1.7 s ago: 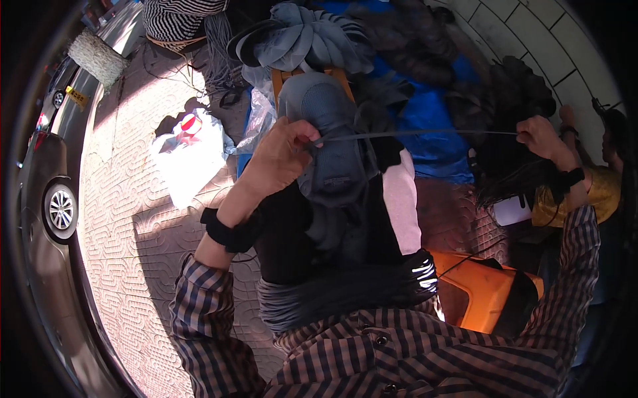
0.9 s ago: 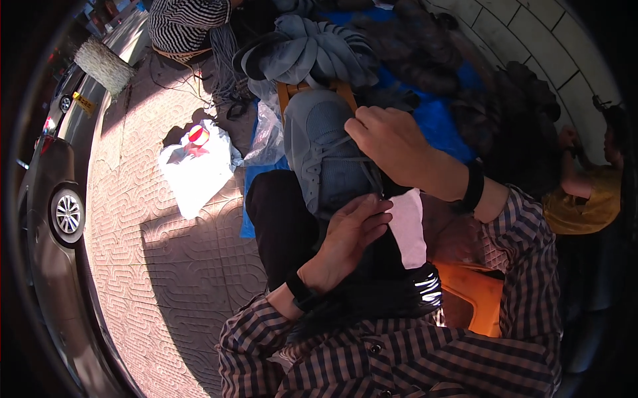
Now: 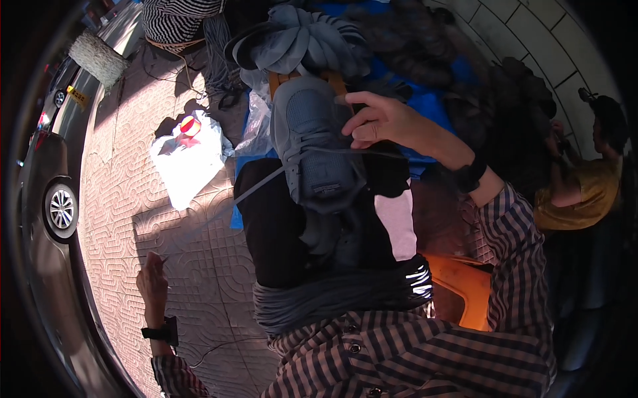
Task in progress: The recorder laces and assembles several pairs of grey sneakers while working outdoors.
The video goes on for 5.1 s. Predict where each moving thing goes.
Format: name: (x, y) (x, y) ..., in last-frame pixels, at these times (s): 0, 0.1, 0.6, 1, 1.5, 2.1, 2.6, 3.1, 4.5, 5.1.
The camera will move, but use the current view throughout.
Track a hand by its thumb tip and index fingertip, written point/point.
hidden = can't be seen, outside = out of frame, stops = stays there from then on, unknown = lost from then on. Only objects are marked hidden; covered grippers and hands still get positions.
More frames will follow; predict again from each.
grey shoelace: (304, 154) (310, 150) (324, 145) (324, 146) (327, 144) (330, 145) (321, 154) (323, 162) (319, 143) (315, 147)
left hand: (158, 262)/(160, 264) (188, 247)/(188, 244) (293, 170)/(296, 182) (275, 176)/(270, 173) (299, 177)/(292, 140) (323, 192)/(314, 141) (321, 203)/(285, 151) (299, 186)/(288, 179) (288, 195)/(291, 189) (285, 165)/(283, 162)
right hand: (352, 143)/(347, 133) (366, 146)/(367, 140) (379, 145)/(384, 150) (391, 151)/(395, 149) (402, 160)/(397, 154) (369, 166)/(352, 125) (360, 175)/(361, 153) (378, 158)/(382, 156) (376, 155)/(373, 148) (353, 148)/(353, 143)

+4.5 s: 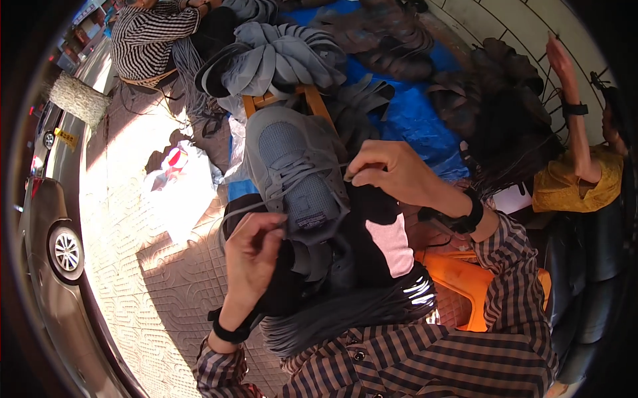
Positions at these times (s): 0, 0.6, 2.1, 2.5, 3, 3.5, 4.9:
grey sneaker upper: (296, 172) (295, 174) (294, 162) (294, 155) (298, 165) (302, 170) (286, 170)
grey shoelace: (297, 175) (294, 180) (287, 183) (328, 170) (299, 198) (334, 204) (317, 198)
left hand: (275, 232)/(277, 225) (267, 202)/(265, 199) (330, 210)/(328, 195) (329, 183)/(317, 180) (381, 306)/(383, 297) (287, 187)/(287, 181) (344, 232)/(352, 240)
right hand: (358, 179)/(354, 171) (333, 174)/(333, 169) (345, 175)/(341, 154) (342, 183)/(337, 165) (342, 255)/(331, 256) (390, 209)/(390, 220) (315, 170)/(311, 165)

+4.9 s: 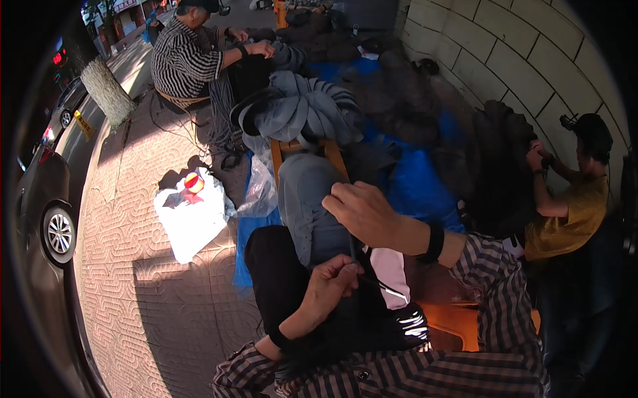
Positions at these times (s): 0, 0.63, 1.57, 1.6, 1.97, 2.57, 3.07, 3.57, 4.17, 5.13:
grey sneaker upper: (312, 207) (320, 209) (319, 212) (318, 211) (324, 210) (324, 210) (324, 210) (324, 210) (321, 212) (328, 205)
grey shoelace: (334, 234) (314, 225) (327, 223) (327, 223) (322, 217) stops
left hand: (354, 265)/(360, 273) (194, 299)/(194, 304) (302, 244)/(293, 243) (300, 244)/(292, 244) (174, 241)/(180, 235) (150, 243)/(151, 232) (295, 244)/(293, 240) (302, 235)/(305, 230) (298, 236)/(294, 236) (326, 261)/(332, 253)
right hand: (337, 209)/(335, 205) (351, 216)/(359, 208) (392, 226)/(386, 223) (396, 221)/(389, 219) (474, 141)/(467, 140) (386, 206)/(379, 210) (370, 215)/(362, 211) (367, 216)/(366, 218) (362, 219)/(370, 218) (356, 232)/(355, 221)

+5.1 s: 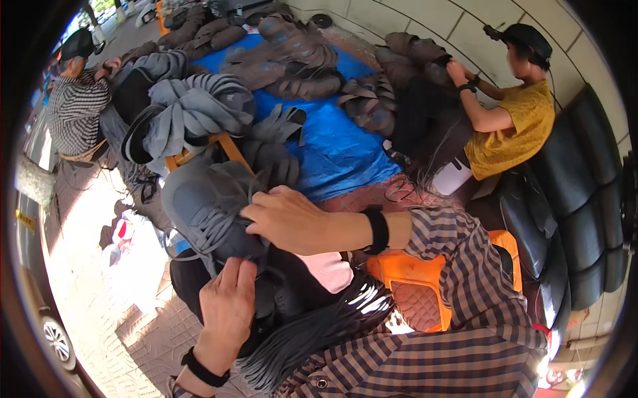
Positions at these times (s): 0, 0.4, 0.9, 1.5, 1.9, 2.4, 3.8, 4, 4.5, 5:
grey sneaker upper: (214, 217) (207, 220) (208, 219) (208, 217) (206, 218) (201, 215) (202, 229) (203, 228) (193, 228) (195, 229)
grey shoelace: (214, 231) (209, 230) (213, 225) (209, 225) (209, 225) (202, 225) (209, 238) stops
left hand: (239, 274)/(239, 266) (248, 255)/(238, 235) (254, 244)/(243, 228) (246, 238)/(237, 224) (241, 238)/(235, 226) (240, 237)/(231, 223) (257, 295)/(253, 279) (244, 290)/(248, 272) (232, 256)/(240, 267) (247, 260)/(252, 260)
right hand: (257, 230)/(251, 220) (245, 215)/(239, 208) (256, 212)/(248, 196) (252, 208)/(236, 193) (252, 209)/(237, 198) (242, 213)/(224, 200) (246, 235)/(243, 237) (244, 230)/(241, 235) (235, 234)/(233, 232) (243, 247)/(233, 247)

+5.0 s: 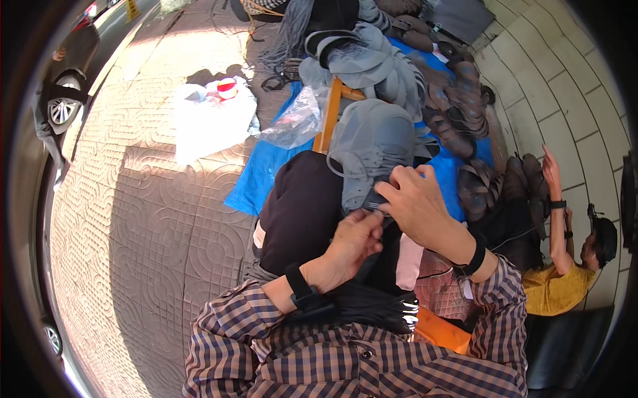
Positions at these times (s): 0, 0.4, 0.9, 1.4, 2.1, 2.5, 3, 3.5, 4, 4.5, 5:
grey sneaker upper: (371, 154) (373, 152) (389, 161) (392, 159) (389, 159) (387, 158) (384, 159) (388, 166) (389, 162) (389, 164) (388, 158)
grey shoelace: (367, 167) (371, 165) (399, 178) (399, 173) (393, 176) (392, 169) (388, 171) (392, 176) (403, 180) (395, 179) (389, 171)
left hand: (381, 212)/(379, 215) (373, 236)/(374, 230) (368, 187)/(380, 180) (376, 193)/(390, 181) (373, 194)/(378, 187) (372, 194)/(376, 189) (374, 191)/(376, 186) (362, 174)/(365, 162) (375, 185)/(379, 182) (372, 201)/(371, 185) (363, 209)/(366, 206)
right hand: (389, 201)/(385, 194) (377, 206)/(377, 197) (387, 257)/(395, 248) (388, 256)/(397, 246) (381, 255)/(386, 245) (401, 204)/(409, 203) (403, 199)/(405, 191) (423, 201)/(429, 181) (452, 196)/(449, 192) (500, 227)/(495, 225) (412, 194)/(415, 189)

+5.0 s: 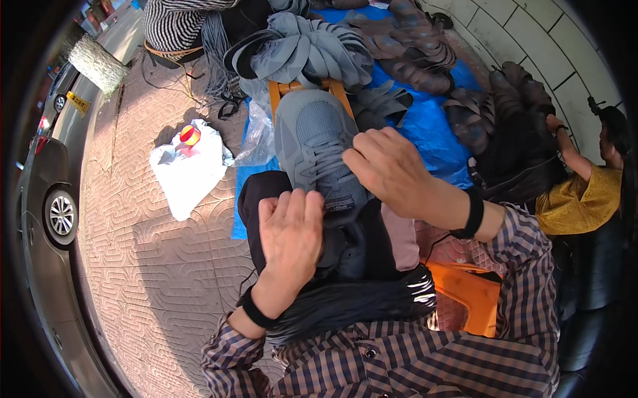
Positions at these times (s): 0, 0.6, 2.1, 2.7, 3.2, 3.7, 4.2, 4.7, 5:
grey shoelace: (325, 162) (324, 178) (330, 169) (332, 171) (334, 172) (331, 170) (333, 166) (333, 174) (331, 162)
left hand: (317, 210)/(316, 208) (191, 264)/(195, 263) (307, 212)/(315, 192) (323, 209)/(325, 194) (309, 207)/(314, 199) (312, 216)/(325, 186) (321, 209)/(319, 196) (303, 211)/(304, 204) (320, 201)/(325, 186)
right hand: (365, 172)/(363, 167) (352, 175)/(361, 160) (376, 181)/(381, 168) (376, 166)/(376, 164) (379, 184)/(387, 180) (369, 192)/(379, 182) (366, 190)/(370, 176) (374, 189)/(376, 178) (364, 186)/(365, 172)

